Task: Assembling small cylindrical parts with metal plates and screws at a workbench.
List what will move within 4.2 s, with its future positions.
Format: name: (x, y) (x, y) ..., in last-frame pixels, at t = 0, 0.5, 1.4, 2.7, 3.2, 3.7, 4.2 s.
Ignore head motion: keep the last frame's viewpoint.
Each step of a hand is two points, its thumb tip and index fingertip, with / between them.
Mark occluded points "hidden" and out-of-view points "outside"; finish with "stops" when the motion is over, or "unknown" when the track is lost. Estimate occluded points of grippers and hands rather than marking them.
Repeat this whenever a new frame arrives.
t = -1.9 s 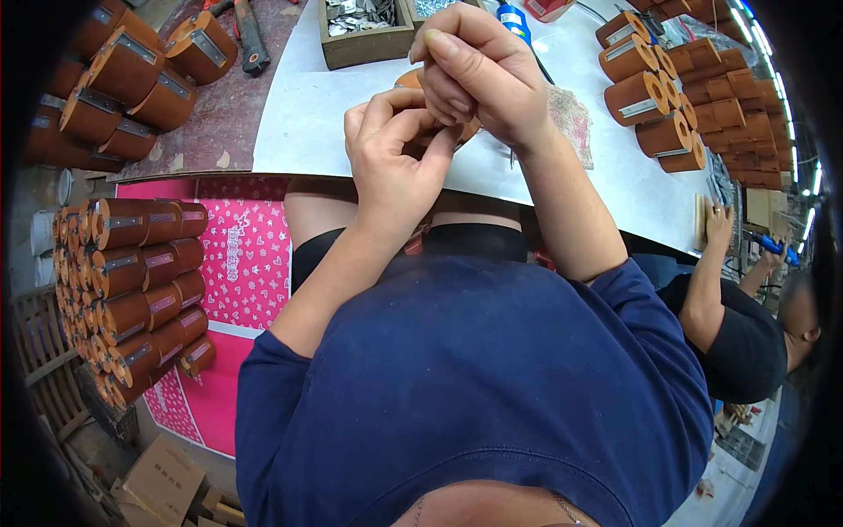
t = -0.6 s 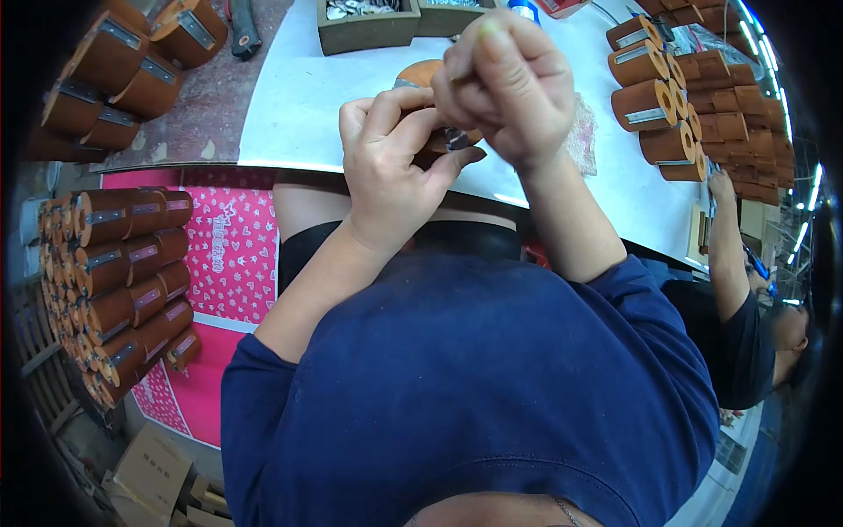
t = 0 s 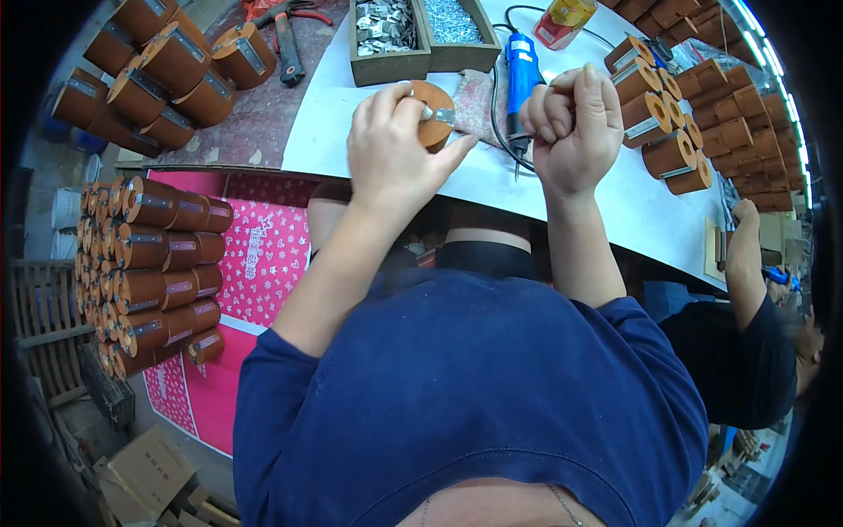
slim metal hand tool: (524, 136) (475, 123) hidden (429, 121) (459, 106) (441, 110) hidden
left hand: (451, 137)/(420, 115) (451, 147)/(429, 127) (459, 142)/(446, 126) (447, 154)/(429, 126) (448, 143)/(417, 114) (444, 138)/(414, 117) (442, 137)/(432, 115)
right hand: (598, 76)/(556, 87) (537, 49)/(497, 68) (445, 48)/(428, 72) (438, 53)/(425, 60) (521, 28)/(497, 35) (474, 31)/(453, 41) (411, 47)/(402, 54)

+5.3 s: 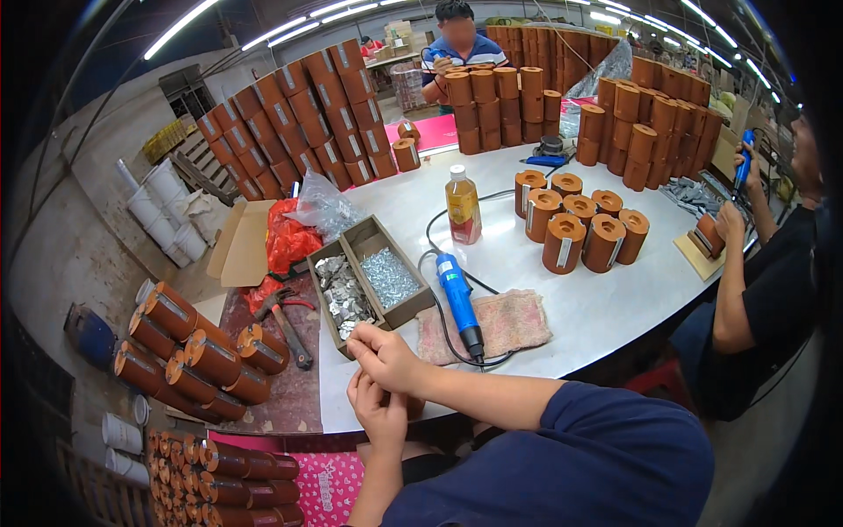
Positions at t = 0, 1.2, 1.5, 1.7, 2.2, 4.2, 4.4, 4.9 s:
brown cylinder with metal plates: (406, 403) (408, 384) (404, 376) (404, 371) (406, 349) outside stops
slim metal hand tool: hidden hidden (391, 378) (392, 376) (415, 333) (478, 378) (475, 378) (475, 398)
left hand: (405, 384)/(390, 373) (424, 391)/(374, 360) (422, 382)/(361, 354) (421, 379)/(361, 352) (415, 390)/(396, 381) (199, 324)/(180, 316) (243, 329)/(225, 322) (272, 339)/(249, 329)
right hand: (347, 345)/(351, 349) (367, 332)/(370, 331) (371, 323)/(371, 326) (368, 321)/(366, 325) (411, 265)/(404, 290) (454, 349)/(455, 353) (452, 347)/(454, 350) (453, 371)/(454, 373)

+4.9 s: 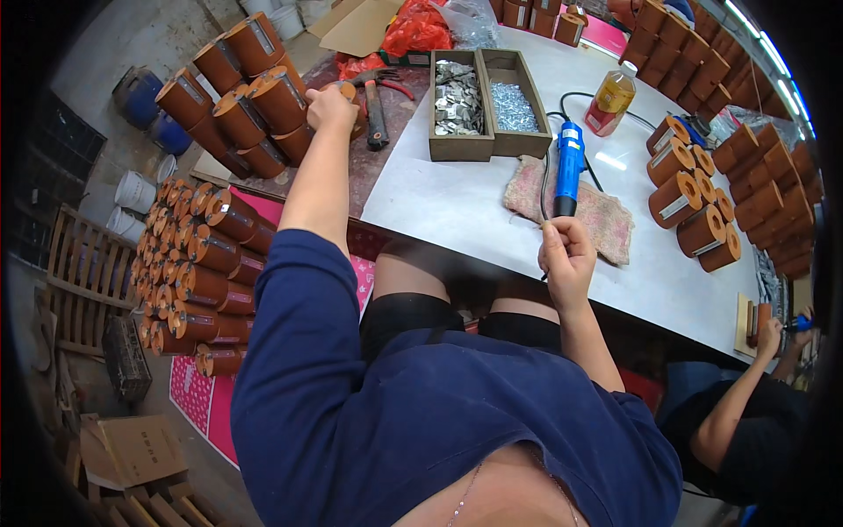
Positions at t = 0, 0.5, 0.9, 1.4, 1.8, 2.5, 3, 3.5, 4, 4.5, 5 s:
brown cylinder with metal plates: (345, 111) (464, 187) (478, 206) (478, 205) (476, 205) (488, 191) (500, 195) (497, 190) (489, 201) (494, 191) (469, 188)
slim metal hand tool: (547, 270) (555, 237) (529, 217) (493, 207) (488, 210) (498, 188) (512, 197) (510, 190) (573, 181) (559, 189) (522, 192)
left hand: (357, 107)/(337, 88) (459, 213)/(452, 178) (489, 235)/(473, 201) (491, 233)/(479, 211) (493, 232)/(480, 214) (519, 216)/(500, 203) (522, 218)/(508, 202) (521, 207)/(503, 193) (492, 213)/(490, 197) (505, 209)/(493, 190) (483, 207)/(470, 186)
right hand: (545, 228)/(543, 231) (572, 183)/(565, 181) (567, 153)/(552, 147) (516, 137)/(508, 139) (503, 145)/(495, 147) (490, 135)/(489, 132) (518, 126)/(513, 131) (505, 130)/(491, 130) (619, 130)/(610, 116) (598, 136)/(586, 124) (556, 135)/(543, 123)

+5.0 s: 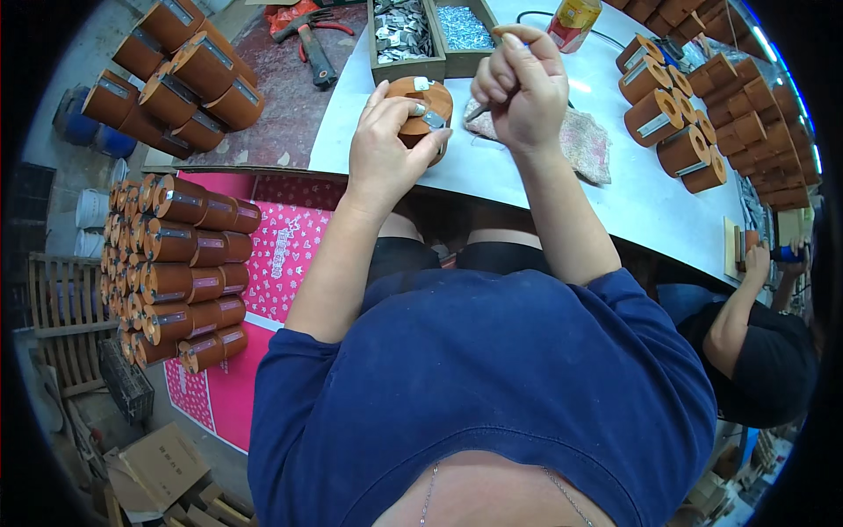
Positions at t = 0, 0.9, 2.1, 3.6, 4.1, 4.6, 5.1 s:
brown cylinder with metal plates: (420, 116) (441, 125) (447, 125) (460, 130) (456, 121) (248, 261) (164, 372)
slim metal hand tool: (481, 109) (501, 94) (460, 102) (453, 104) (454, 101) hidden hidden
left hand: (438, 133)/(421, 113) (455, 149)/(437, 96) (459, 144)/(445, 99) (472, 141)/(447, 85) (459, 133)/(440, 76) (271, 271)/(199, 221) (170, 355)/(138, 373)
right hand: (513, 43)/(496, 32) (544, 35)/(529, 23) (470, 34)/(461, 27) (442, 24)/(433, 39) (427, 37)/(420, 47) (555, 7)/(513, 10) (508, 14)/(473, 24)

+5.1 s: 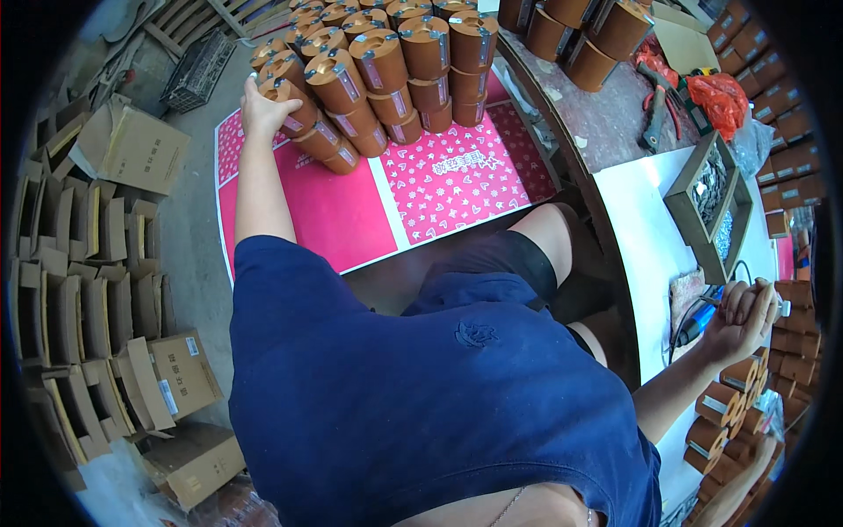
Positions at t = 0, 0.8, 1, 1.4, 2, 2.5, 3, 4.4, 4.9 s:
brown cylinder with metal plates: hidden outside outside outside (730, 115) (670, 279) stops
slim metal hand tool: hidden (712, 319) (716, 336) (724, 372) (729, 379) (719, 332) (705, 308) (698, 303) (700, 298)
left hand: (297, 102)/(251, 76) outside outside outside (720, 115)/(723, 88) (664, 306)/(683, 287) (663, 307)/(677, 285) (678, 311)/(678, 294) (671, 314)/(683, 294)
right hand: (768, 295)/(758, 277) (758, 315)/(750, 304) (758, 327)/(750, 317) (754, 369)/(747, 363) (756, 379)/(750, 369) (761, 337)/(754, 322) (747, 303)/(738, 290) (739, 283)/(733, 281) (739, 272)/(722, 271)

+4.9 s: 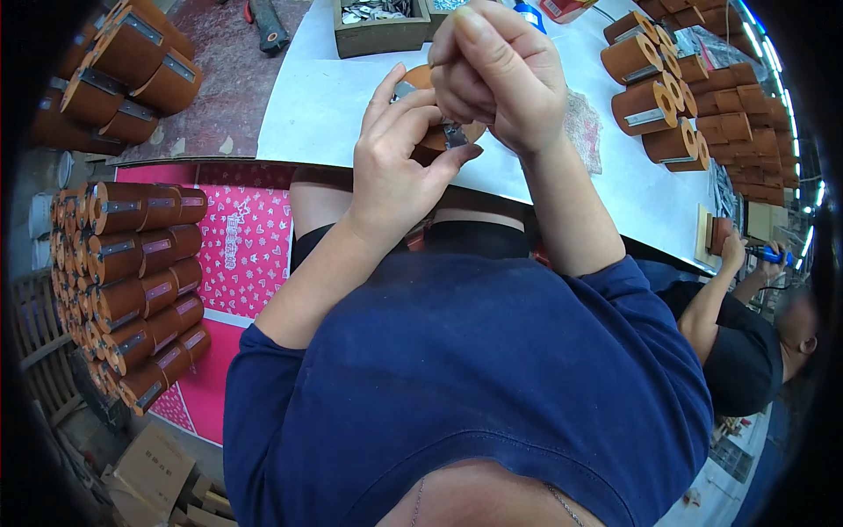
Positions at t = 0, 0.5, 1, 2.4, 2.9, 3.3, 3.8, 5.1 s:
brown cylinder with metal plates: (437, 111) (435, 105) (437, 106) (433, 89) (432, 88) (431, 87) (439, 95) (424, 119)
slim metal hand tool: (452, 124) (482, 90) (466, 113) (492, 97) (474, 96) (462, 95) (513, 75) (540, 114)
left hand: (467, 146)/(450, 118) (460, 123)/(449, 124) (472, 148)/(451, 122) (454, 132)/(433, 104) (467, 114)/(437, 98) (468, 110)/(447, 96) (463, 121)/(439, 88) (459, 63)/(445, 62)
right hand: (465, 20)/(441, 55) (487, 14)/(478, 18) (485, 15)/(475, 28) (551, 16)/(525, 24) (511, 8)/(486, 20) (441, 8)/(431, 26) outside (590, 45)/(566, 51)

